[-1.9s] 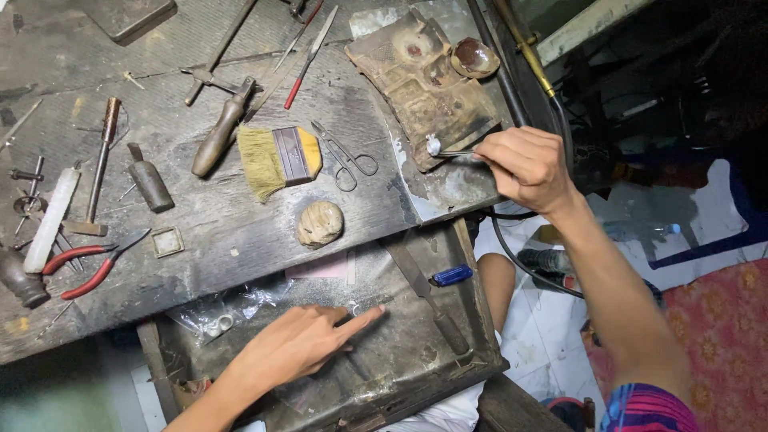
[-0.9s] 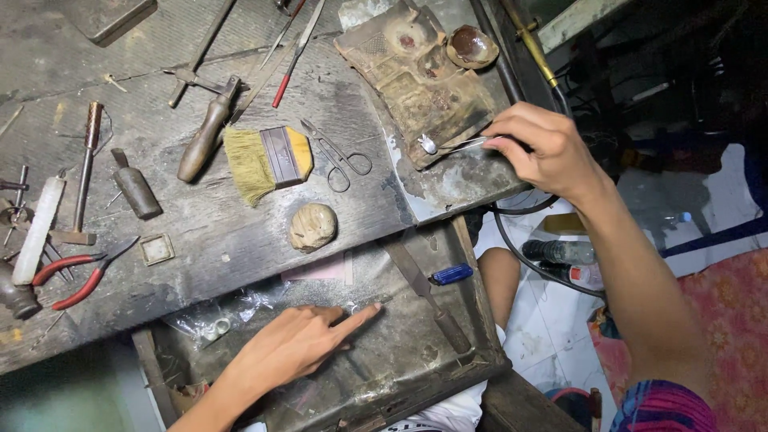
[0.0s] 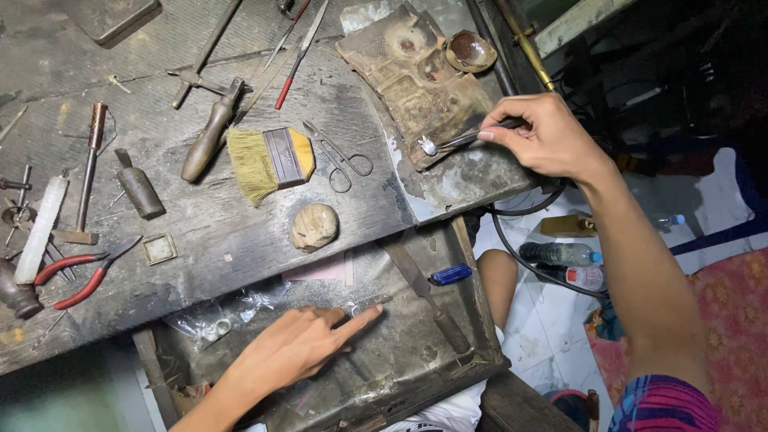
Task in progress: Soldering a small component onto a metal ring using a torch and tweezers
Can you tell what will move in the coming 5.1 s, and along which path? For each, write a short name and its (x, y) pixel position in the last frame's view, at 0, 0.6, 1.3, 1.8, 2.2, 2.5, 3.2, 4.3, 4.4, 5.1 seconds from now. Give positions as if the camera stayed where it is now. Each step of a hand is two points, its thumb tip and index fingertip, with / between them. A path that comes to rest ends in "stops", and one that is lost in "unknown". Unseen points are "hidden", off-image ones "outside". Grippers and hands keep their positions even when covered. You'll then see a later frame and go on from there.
metal tweezers: (466, 139) (458, 140) (457, 141) (453, 136) (456, 134) (487, 137) (459, 172) (472, 161) (476, 159) (452, 174)
left hand: (316, 335)/(376, 304) (334, 338)/(376, 304) (329, 338)/(378, 305) (326, 337)/(377, 303) (330, 337)/(376, 303) (326, 335)/(375, 302) (342, 342)/(379, 304) stops
right hand: (479, 134)/(482, 136) (468, 133)/(468, 136) (467, 126)/(463, 130) (462, 117)/(459, 126) (467, 123)/(468, 126) (499, 141)/(500, 136) (456, 172)/(462, 169) (478, 162)/(477, 164) (481, 161)/(482, 163) (449, 174)/(456, 175)

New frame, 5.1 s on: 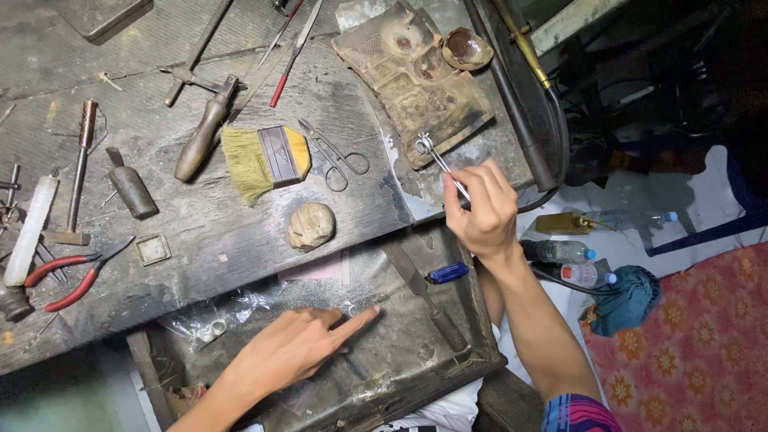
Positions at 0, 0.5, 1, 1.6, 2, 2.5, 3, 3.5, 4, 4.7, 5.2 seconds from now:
metal tweezers: (449, 173) (442, 183) (445, 180) (447, 171) (450, 172) (465, 175) (460, 183) (456, 179) (459, 179) (474, 157) (471, 143)
right hand: (446, 173)/(453, 174) (438, 177)/(444, 182) (440, 176)/(448, 182) (447, 170)/(450, 174) (447, 171)/(455, 171) (467, 174)/(471, 178) (464, 182)/(466, 185) (460, 179)/(463, 183) (458, 179)/(462, 181) (479, 162)/(481, 157) (473, 140)/(477, 145)

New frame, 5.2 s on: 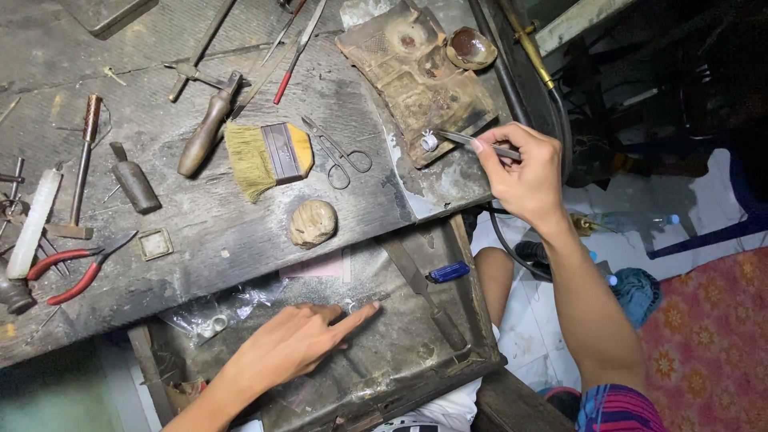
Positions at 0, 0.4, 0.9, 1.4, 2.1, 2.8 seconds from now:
metal tweezers: (475, 144) (465, 153) (460, 165) (453, 168) (455, 166) (472, 168)
right hand: (477, 141)/(481, 147) (469, 150)/(473, 154) (465, 165)/(464, 173) (457, 173)/(456, 184) (461, 172)/(461, 179) (476, 170)/(477, 172)

